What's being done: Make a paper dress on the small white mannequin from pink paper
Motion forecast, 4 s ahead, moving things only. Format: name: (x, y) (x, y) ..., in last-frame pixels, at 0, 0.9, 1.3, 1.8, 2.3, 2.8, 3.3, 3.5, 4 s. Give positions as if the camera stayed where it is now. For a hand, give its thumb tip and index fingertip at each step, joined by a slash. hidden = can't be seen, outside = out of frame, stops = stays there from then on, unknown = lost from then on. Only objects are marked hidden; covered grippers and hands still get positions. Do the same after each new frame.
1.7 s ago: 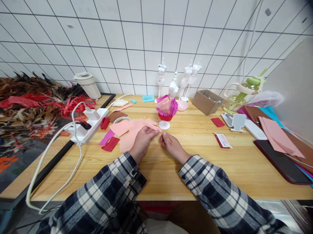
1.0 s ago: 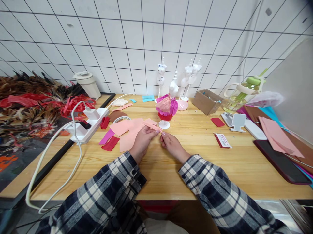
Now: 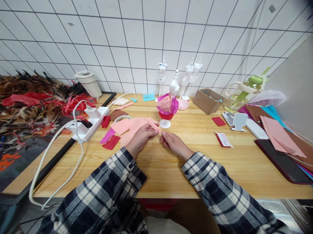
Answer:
small black thread snips: (163, 137) (163, 139) (163, 139) (163, 139) (170, 132) (170, 132) (164, 136) stops
right hand: (162, 132)/(162, 142) (161, 133)/(163, 144) (160, 134)/(164, 145) (161, 134)/(165, 145) (160, 134)/(161, 133) (162, 132)/(163, 137) (164, 130)/(162, 140) stops

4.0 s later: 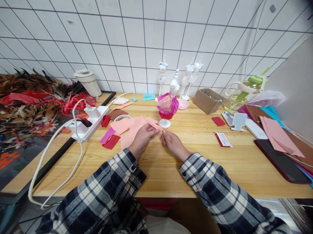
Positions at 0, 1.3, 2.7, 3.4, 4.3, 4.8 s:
small black thread snips: (163, 136) (164, 137) (170, 131) (162, 135) (172, 131) (223, 171)
right hand: (163, 130)/(163, 140) (162, 131)/(163, 143) (160, 134)/(161, 134) (162, 132)/(160, 136) (162, 131)/(162, 132) (225, 175)/(221, 161)

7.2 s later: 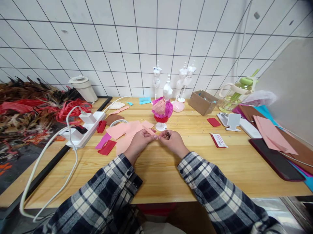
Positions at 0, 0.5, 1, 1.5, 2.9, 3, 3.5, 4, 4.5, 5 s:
small black thread snips: (167, 133) (167, 133) (162, 134) (159, 139) stops
left hand: (159, 136)/(155, 132) (158, 136)/(156, 131) (154, 132)/(151, 130) (153, 132)/(150, 130) (155, 133)/(152, 131) (155, 133)/(152, 131) (153, 133)/(151, 130) (154, 134)/(151, 131) stops
right hand: (158, 138)/(160, 138) (158, 137)/(160, 138) (159, 135)/(157, 139) (158, 136)/(157, 145) (158, 135)/(158, 144) (157, 136)/(158, 144) (160, 133)/(161, 145) stops

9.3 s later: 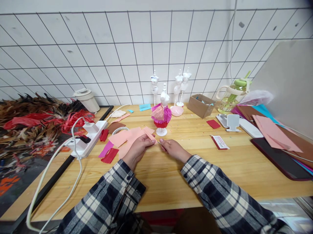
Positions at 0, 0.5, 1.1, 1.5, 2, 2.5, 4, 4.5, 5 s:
small pink paper piece: (150, 135) (149, 135) (150, 135) (151, 135) (151, 135) (150, 135) (150, 134) (158, 138) (161, 138)
small black thread snips: (162, 145) (164, 144) (166, 139) (167, 139) (166, 138) (167, 137) (174, 134) (169, 131) (169, 131)
left hand: (156, 142)/(155, 137) (156, 141)/(154, 137) (157, 141)/(155, 137) (157, 142)/(155, 137) (157, 142)/(155, 137) (156, 141)/(155, 136) (157, 140)/(155, 133) (165, 149)/(162, 137) (164, 146)/(162, 140)
right hand: (160, 139)/(165, 151) (161, 137)/(166, 150) (160, 143)/(161, 145) (159, 143)/(160, 144) (159, 142)/(160, 144) (160, 142)/(161, 144) (173, 136)/(172, 132) (160, 143)/(160, 140) (161, 142)/(162, 142)

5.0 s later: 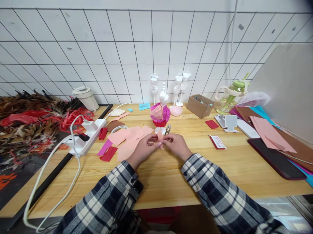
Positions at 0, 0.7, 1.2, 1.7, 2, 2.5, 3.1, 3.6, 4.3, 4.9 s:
small pink paper piece: (160, 137) (157, 138) (159, 136) (157, 136) (159, 139) (153, 138) (153, 146) (158, 144) stops
left hand: (163, 145)/(161, 139) (161, 142)/(157, 134) (156, 138)/(154, 135) (153, 136)/(150, 133) (154, 136)/(151, 135) (153, 136)/(153, 138) (148, 140)/(148, 139) (157, 150)/(158, 152) stops
right hand: (160, 141)/(160, 141) (160, 142)/(160, 141) (163, 138)/(164, 136) (162, 140)/(162, 138) (164, 138)/(164, 138) (167, 135)/(165, 129) (163, 151)/(158, 151) (163, 149)/(161, 148) (164, 149)/(162, 150) (165, 148)/(163, 150)

